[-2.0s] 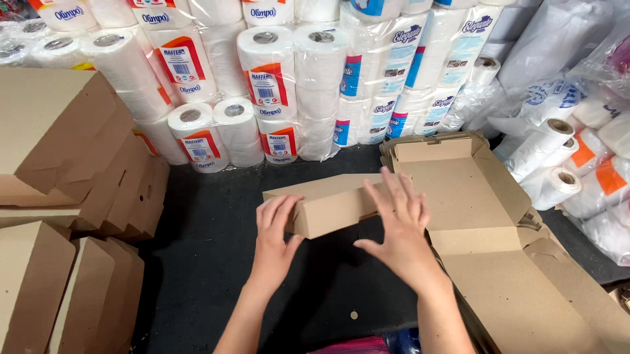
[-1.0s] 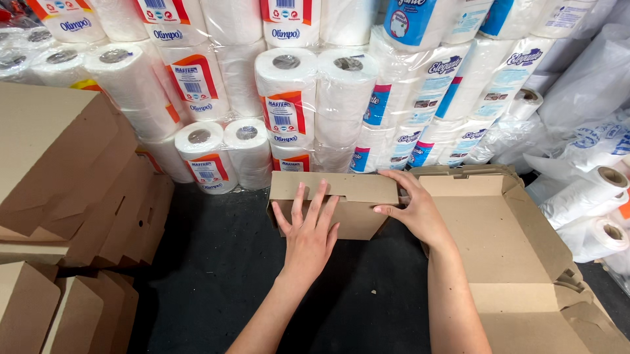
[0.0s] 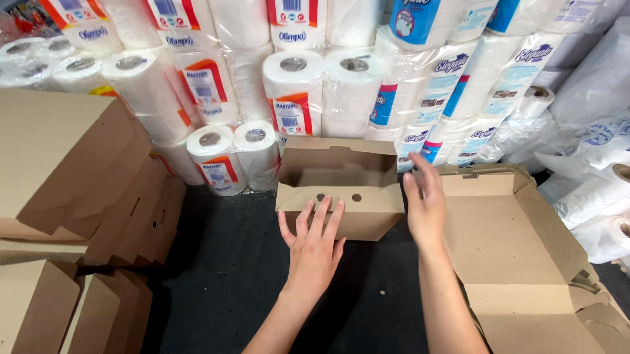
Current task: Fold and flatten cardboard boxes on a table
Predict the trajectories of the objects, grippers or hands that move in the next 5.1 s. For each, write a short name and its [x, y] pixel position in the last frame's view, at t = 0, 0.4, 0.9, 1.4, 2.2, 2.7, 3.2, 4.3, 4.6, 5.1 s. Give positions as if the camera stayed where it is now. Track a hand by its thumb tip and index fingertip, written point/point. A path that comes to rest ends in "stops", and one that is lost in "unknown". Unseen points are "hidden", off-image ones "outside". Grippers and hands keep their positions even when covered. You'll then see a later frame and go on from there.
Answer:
brown cardboard box: [340, 192] [339, 191] [337, 201] [337, 203] [340, 203] [339, 201] [340, 205] [340, 205] [340, 220] [356, 222]
left hand: [340, 237]/[342, 204] [358, 239]/[349, 226] [358, 257]/[370, 224] [358, 266]/[372, 235] [358, 260]/[373, 229] [313, 237]/[308, 214] [295, 240]/[295, 251] [328, 250]/[320, 232] [326, 293]/[317, 294] [320, 315]/[309, 316]
right hand: [404, 175]/[409, 154] [391, 213]/[386, 204] [388, 222]/[392, 223] [380, 235]/[383, 243] [416, 223]/[410, 235] [454, 227]/[419, 242] [450, 223]/[417, 242] [453, 215]/[419, 225] [394, 190]/[410, 175] [430, 192]/[429, 190]

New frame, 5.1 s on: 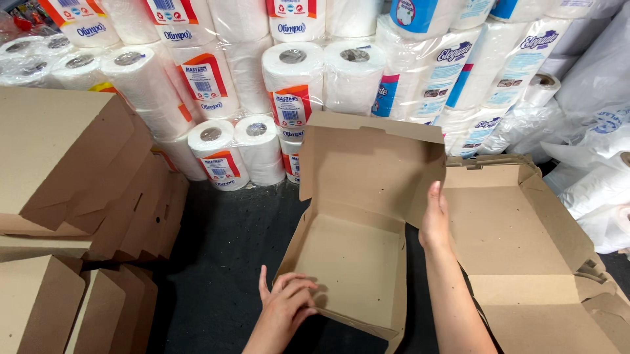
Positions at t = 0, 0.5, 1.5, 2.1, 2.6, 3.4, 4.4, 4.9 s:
brown cardboard box: [359, 216] [388, 222] [372, 214] [371, 214] [370, 216] [368, 214] [297, 242] [296, 238]
left hand: [325, 310]/[313, 311] [375, 309]/[372, 281] [323, 234]/[311, 236] [322, 240]/[312, 242] [351, 248]/[344, 254] [337, 249]/[330, 252] [331, 279]/[332, 278] [324, 274]/[328, 277]
right hand: [435, 185]/[433, 183] [461, 215]/[474, 208] [381, 253]/[380, 247] [367, 259]/[368, 261] [360, 261]/[359, 266] [382, 259]/[375, 256] [385, 271]/[387, 275] [403, 268]/[406, 267]

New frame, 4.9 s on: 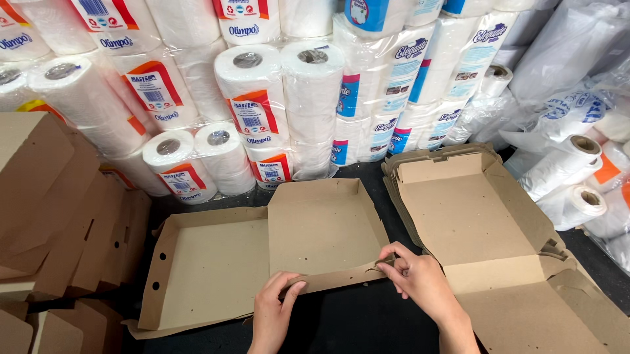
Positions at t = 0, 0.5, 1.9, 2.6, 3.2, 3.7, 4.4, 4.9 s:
brown cardboard box: [270, 248] [268, 248] [259, 252] [274, 255] [309, 246] [325, 203] [239, 228] [238, 236]
left hand: [302, 282]/[306, 284] [301, 282]/[305, 286] [347, 273]/[346, 281] [318, 225]/[316, 209] [319, 187]/[321, 168] [227, 153]/[262, 127] [110, 340]/[126, 262] [177, 310]/[143, 307]
right hand: [380, 267]/[383, 265] [377, 271]/[373, 276] [374, 276]/[372, 277] [390, 264]/[389, 233] [461, 266]/[482, 234] [436, 271]/[452, 237] [312, 339]/[303, 294] [330, 305]/[329, 303]

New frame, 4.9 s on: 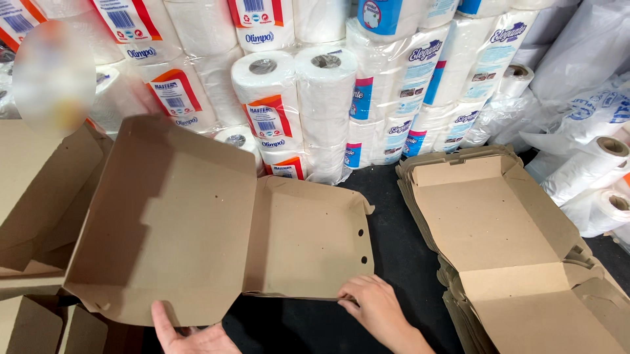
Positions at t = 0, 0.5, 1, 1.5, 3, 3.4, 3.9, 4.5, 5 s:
brown cardboard box: [251, 234] [291, 230] [291, 230] [290, 227] [347, 234] [347, 232] [347, 231] [328, 240] [307, 255]
left hand: [192, 302]/[161, 299] [272, 291]/[255, 281] [294, 276]/[296, 286] [292, 280]/[294, 287] [268, 296]/[266, 292] [250, 291]/[251, 292] [248, 294]/[253, 293] [163, 299]/[192, 284] [166, 296]/[166, 290]
right hand: [340, 305]/[340, 302] [375, 282]/[376, 280] [372, 280]/[373, 278] [370, 271]/[370, 269] [328, 304]/[315, 292] [331, 279]/[315, 285] [328, 277]/[315, 284] [306, 298]/[287, 303] [317, 344]/[309, 303]

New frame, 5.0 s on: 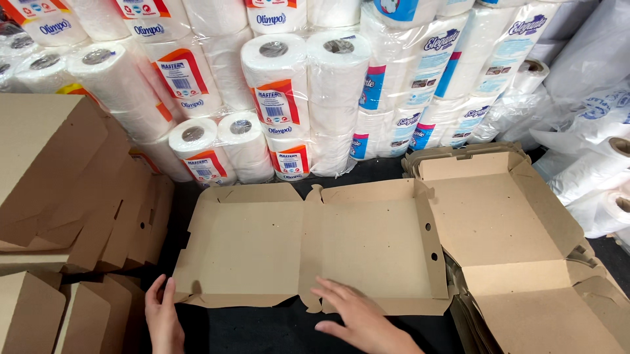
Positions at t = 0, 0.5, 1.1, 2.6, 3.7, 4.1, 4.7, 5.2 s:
brown cardboard box: [311, 246] [311, 241] [304, 261] [503, 264] [521, 276] [519, 284] stops
left hand: [170, 280]/[170, 274] [248, 301]/[227, 293] [227, 333]/[212, 315] [432, 227]/[414, 201] outside outside outside outside
right hand: [321, 333]/[313, 293] [419, 272]/[428, 258] [463, 306]/[442, 283] outside outside outside outside outside

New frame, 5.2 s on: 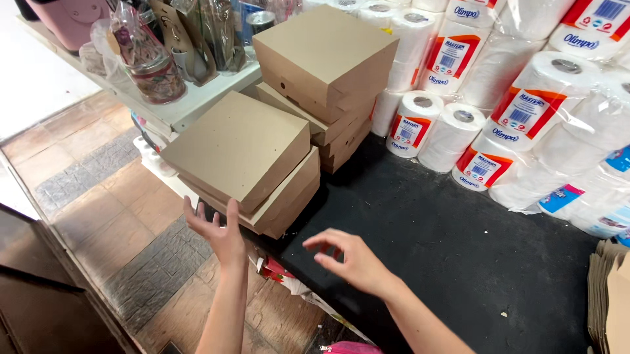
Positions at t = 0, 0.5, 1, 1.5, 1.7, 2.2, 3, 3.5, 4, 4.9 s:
brown cardboard box: [238, 148] [236, 148] [202, 199] [418, 193] [508, 237] [506, 244] [539, 233] [543, 222] [557, 219] [550, 216]
left hand: [238, 204]/[189, 200] [222, 187]/[190, 193] [199, 271]/[177, 247] [396, 283]/[347, 226] [461, 299]/[427, 242] [480, 268]/[483, 247] [508, 261]/[532, 233] [515, 257]/[528, 249] [531, 268]/[521, 250] [531, 275]/[537, 248]
right hand: [315, 254]/[303, 246] [295, 143]/[311, 126] [310, 197]/[309, 169] [422, 290]/[441, 273] [492, 290]/[528, 289] [533, 296]/[572, 271] [612, 256]/[615, 230] [612, 231]/[610, 214] outside [591, 274]/[595, 278]

